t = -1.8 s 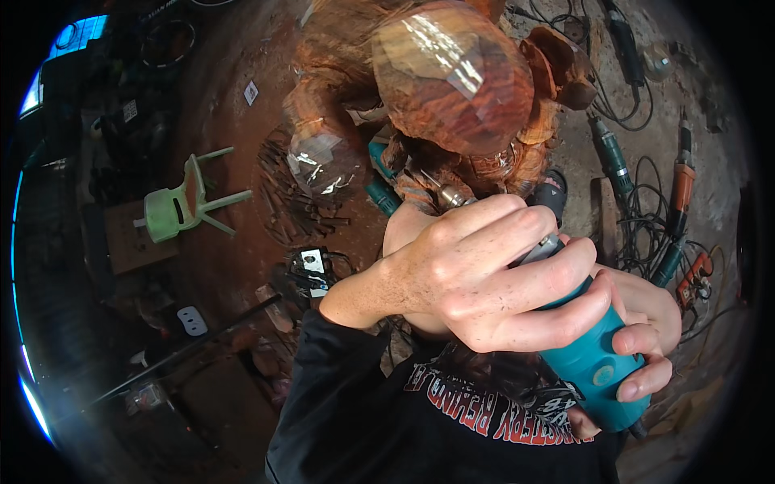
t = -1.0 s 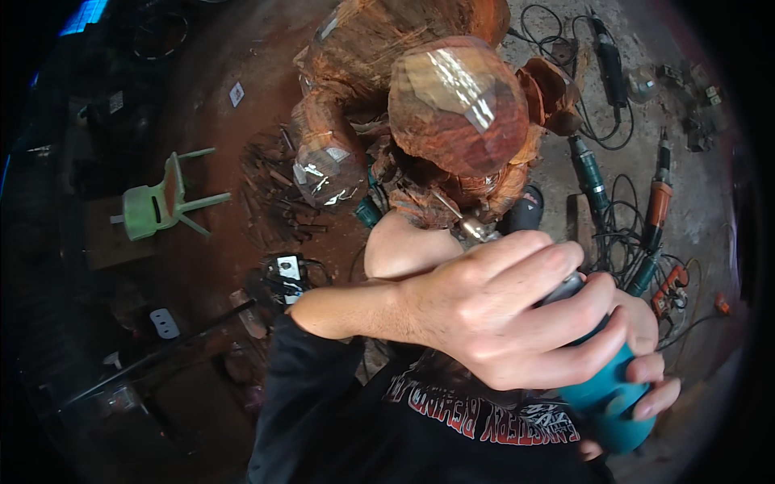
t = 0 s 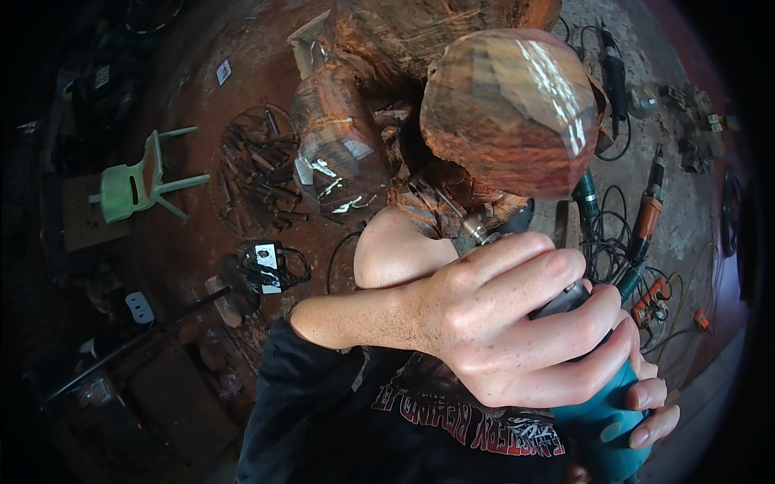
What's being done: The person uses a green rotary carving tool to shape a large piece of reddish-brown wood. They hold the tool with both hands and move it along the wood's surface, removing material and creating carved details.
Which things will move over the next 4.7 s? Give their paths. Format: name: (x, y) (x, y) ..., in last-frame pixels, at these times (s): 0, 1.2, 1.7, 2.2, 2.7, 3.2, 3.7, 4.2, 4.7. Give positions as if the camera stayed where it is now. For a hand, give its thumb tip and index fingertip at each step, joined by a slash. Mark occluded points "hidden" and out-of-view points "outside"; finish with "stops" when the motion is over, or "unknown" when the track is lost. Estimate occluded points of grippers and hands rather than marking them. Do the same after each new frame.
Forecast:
teal-blue rotary carving tool: (581, 353) (572, 367) (566, 367) (563, 372) (561, 374) (548, 374) (548, 372) (566, 342) (573, 346)
left hand: (606, 336)/(619, 319) (603, 341)/(612, 328) (586, 342)/(597, 334) (584, 344)/(593, 339) (577, 346)/(591, 339) (583, 345)/(592, 346) (575, 341)/(598, 367) (583, 314)/(605, 336) (599, 321)/(612, 338)
right hand: (556, 474)/(640, 436) (551, 474)/(627, 423) outside/(620, 440) (538, 478)/(616, 426) outside/(611, 440) outside/(597, 465) (533, 432)/(597, 387) (548, 472)/(628, 426) (559, 483)/(634, 434)

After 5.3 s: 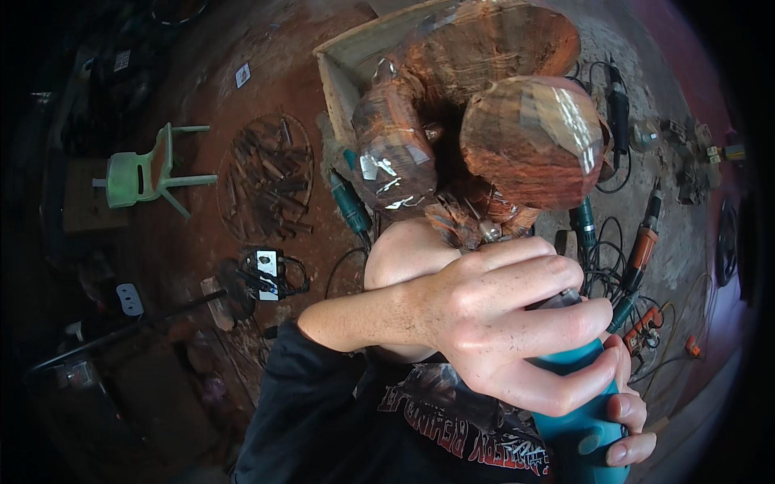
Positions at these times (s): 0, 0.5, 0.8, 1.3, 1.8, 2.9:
teal-blue rotary carving tool: (567, 355) (576, 322) (577, 339) (580, 349) (573, 306) (585, 344)
left hand: (593, 328)/(608, 345) (579, 309)/(605, 311) (587, 310)/(612, 322) (590, 336)/(609, 341) (576, 293)/(602, 286) (595, 345)/(605, 338)
right hand: (621, 446)/(647, 391) outside/(639, 422) (540, 483)/(633, 414) (548, 452)/(611, 418) (571, 411)/(623, 359) (585, 428)/(615, 410)

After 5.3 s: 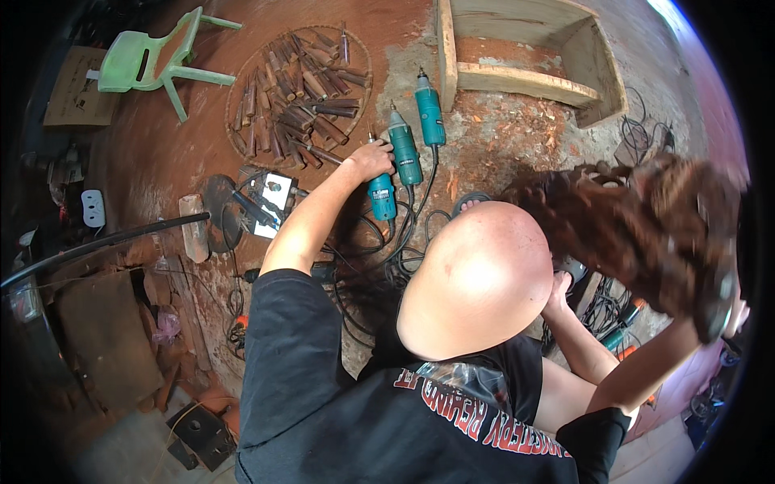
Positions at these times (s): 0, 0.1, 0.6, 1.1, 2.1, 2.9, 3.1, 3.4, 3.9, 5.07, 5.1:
dark green rotary carving tool: (403, 150) (403, 150) (403, 150) (391, 159) (353, 189) (634, 409) (619, 405) (606, 384) (648, 382) (662, 383) (663, 383)
reddish-brown wooden sculpture: (636, 230) (638, 244) (662, 269) (632, 247) (639, 203) (677, 219) stops
left hand: (379, 173)/(383, 176) (374, 172)/(378, 173) (382, 175)/(386, 157) (381, 187)/(366, 163) (325, 163)/(369, 133) (627, 402)/(674, 403) (638, 400)/(653, 426) (644, 379)/(665, 389) (670, 360)/(689, 365) (673, 364)/(693, 358) (673, 364)/(692, 358)

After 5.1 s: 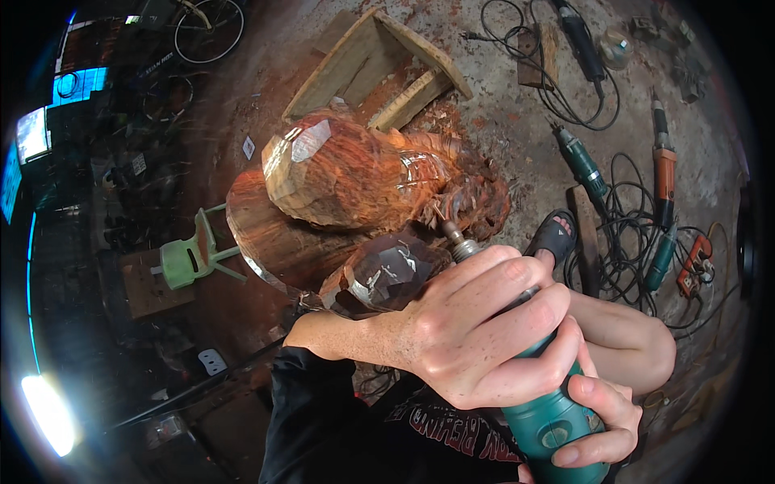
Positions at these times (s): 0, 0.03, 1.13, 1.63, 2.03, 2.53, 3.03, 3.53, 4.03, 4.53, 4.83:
dark green rotary carving tool: (535, 363) (535, 363) (538, 358) (537, 358) (535, 359) (535, 365) (540, 367) (535, 376) (499, 364) (494, 335) (499, 327)
left hand: (555, 328)/(568, 317) (555, 329)/(566, 317) (530, 321)/(555, 308) (536, 333)/(561, 314) (531, 336)/(557, 319) (535, 340)/(557, 324) (548, 315)/(562, 325) (539, 352)/(563, 360) (508, 311)/(531, 359) (487, 323)/(520, 327) (495, 313)/(521, 317)
right hand: (546, 405)/(578, 374) (560, 381)/(583, 350) (573, 373)/(567, 360) (570, 378)/(553, 368) (566, 384)/(540, 379) (583, 390)/(553, 381) (581, 373)/(568, 359) (574, 357)/(574, 337) (507, 385)/(515, 363) (485, 388)/(505, 355) (509, 375)/(522, 340)

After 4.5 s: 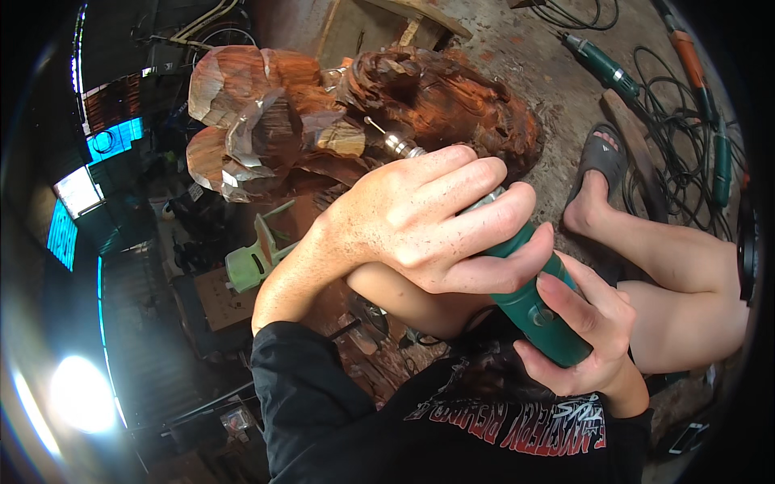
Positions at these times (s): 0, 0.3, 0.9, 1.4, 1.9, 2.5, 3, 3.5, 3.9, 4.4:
dark green rotary carving tool: (511, 257) (510, 240) (506, 225) (504, 223) (502, 221) (506, 227) (510, 224) (507, 236) (503, 232) (505, 223)
left hand: (500, 242)/(538, 233) (502, 223)/(532, 215) (502, 191)/(532, 185) (493, 198)/(524, 177) (491, 198)/(521, 174) (484, 201)/(521, 176) (486, 207)/(526, 174) (497, 205)/(522, 187) (488, 211)/(518, 185) (488, 202)/(522, 178)
right hand: (520, 342)/(526, 280) (545, 317)/(542, 250) (581, 278)/(561, 228) (568, 275)/(559, 236) (567, 266)/(561, 201) (577, 238)/(566, 208) (573, 207)/(558, 203) (562, 280)/(548, 215) (544, 356)/(545, 246) (555, 314)/(552, 191)

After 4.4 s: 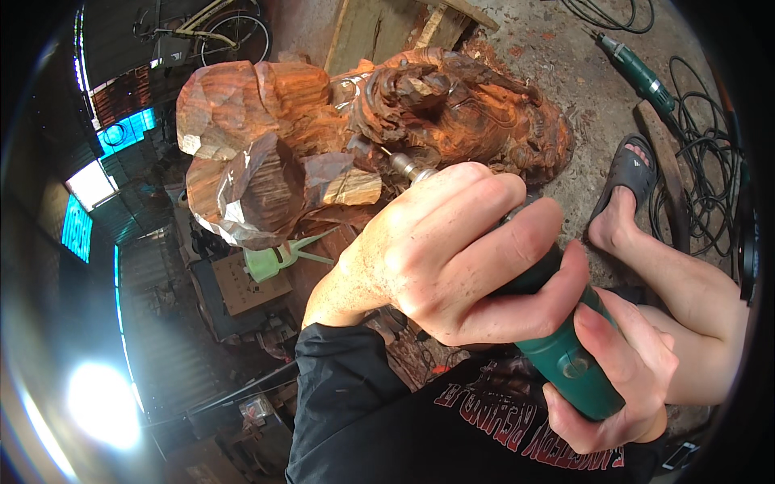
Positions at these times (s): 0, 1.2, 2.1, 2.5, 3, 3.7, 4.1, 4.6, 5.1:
dark green rotary carving tool: (536, 290) (576, 289) (567, 249) (550, 259) (543, 246) stops
left hand: (520, 255)/(562, 246) (557, 274)/(586, 261) (551, 226)/(584, 206) (528, 247)/(572, 225) (525, 231)/(572, 206) (529, 224)/(566, 203) (529, 229)/(567, 205) (530, 222)/(573, 200) (531, 217)/(575, 202)
right hand: (568, 379)/(591, 275) (564, 382)/(607, 288) (580, 317)/(605, 234) (559, 330)/(590, 248) (557, 314)/(588, 236) stops

